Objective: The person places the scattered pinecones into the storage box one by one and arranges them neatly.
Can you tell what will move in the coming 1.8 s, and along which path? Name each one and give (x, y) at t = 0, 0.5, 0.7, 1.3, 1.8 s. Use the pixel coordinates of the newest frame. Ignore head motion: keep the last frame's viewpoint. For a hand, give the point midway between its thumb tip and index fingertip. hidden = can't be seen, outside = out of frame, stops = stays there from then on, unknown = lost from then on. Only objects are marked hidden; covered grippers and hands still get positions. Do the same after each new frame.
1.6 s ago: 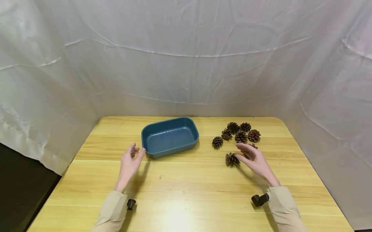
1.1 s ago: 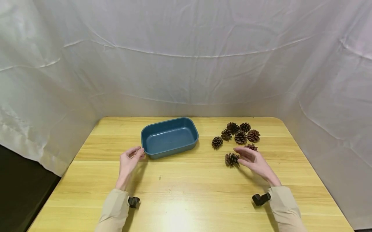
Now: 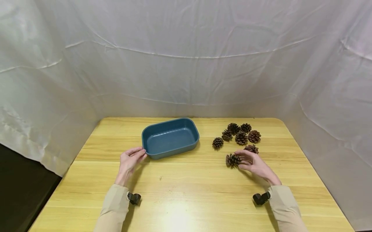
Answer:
teal plastic storage box: (171, 139) (171, 140) (172, 141) (176, 146) (180, 152)
brown pinecone: (233, 161) (232, 161) (232, 161) (231, 157) (227, 153)
left hand: (146, 150) (147, 151) (148, 152) (149, 157) (151, 162)
right hand: (238, 160) (238, 160) (238, 160) (237, 157) (234, 153)

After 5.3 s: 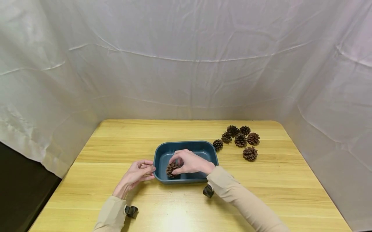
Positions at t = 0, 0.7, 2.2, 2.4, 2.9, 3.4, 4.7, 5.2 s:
right hand: (171, 169) (168, 172) (171, 169) (172, 167) (179, 160) (188, 151) (215, 137) (217, 140)

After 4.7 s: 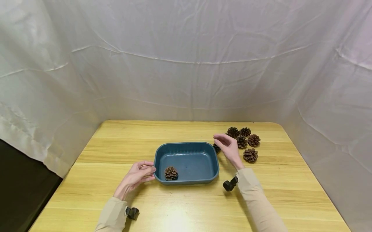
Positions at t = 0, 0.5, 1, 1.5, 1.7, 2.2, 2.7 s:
right hand: (215, 138) (218, 141) (217, 144) (218, 147) (218, 147) (218, 146) (217, 142)

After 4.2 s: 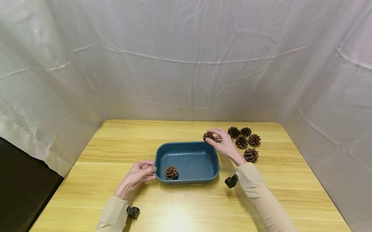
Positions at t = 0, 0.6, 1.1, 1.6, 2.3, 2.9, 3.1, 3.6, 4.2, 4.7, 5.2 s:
brown pinecone: (209, 137) (201, 141) (192, 147) (186, 149) (178, 151) (175, 153) (173, 153) (170, 159) (167, 157) stops
right hand: (207, 135) (199, 139) (191, 144) (184, 146) (177, 150) (174, 151) (173, 152) (172, 152) (174, 151) (180, 148) (189, 143)

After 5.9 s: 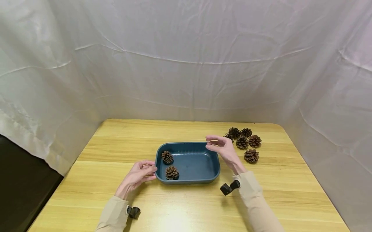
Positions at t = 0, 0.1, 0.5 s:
right hand: (208, 142) (210, 142) (218, 143)

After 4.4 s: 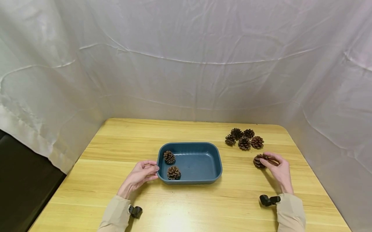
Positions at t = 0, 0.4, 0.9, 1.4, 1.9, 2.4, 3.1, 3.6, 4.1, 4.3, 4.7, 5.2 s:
brown pinecone: (260, 161) (259, 161) (256, 158) (248, 155) (237, 151) (227, 148) (212, 150) (205, 153) (197, 158) (195, 160) (192, 163) (190, 167)
right hand: (264, 156) (263, 156) (259, 154) (251, 152) (240, 148) (229, 145) (213, 149) (205, 153) (199, 156) (197, 158) (194, 159) (192, 162)

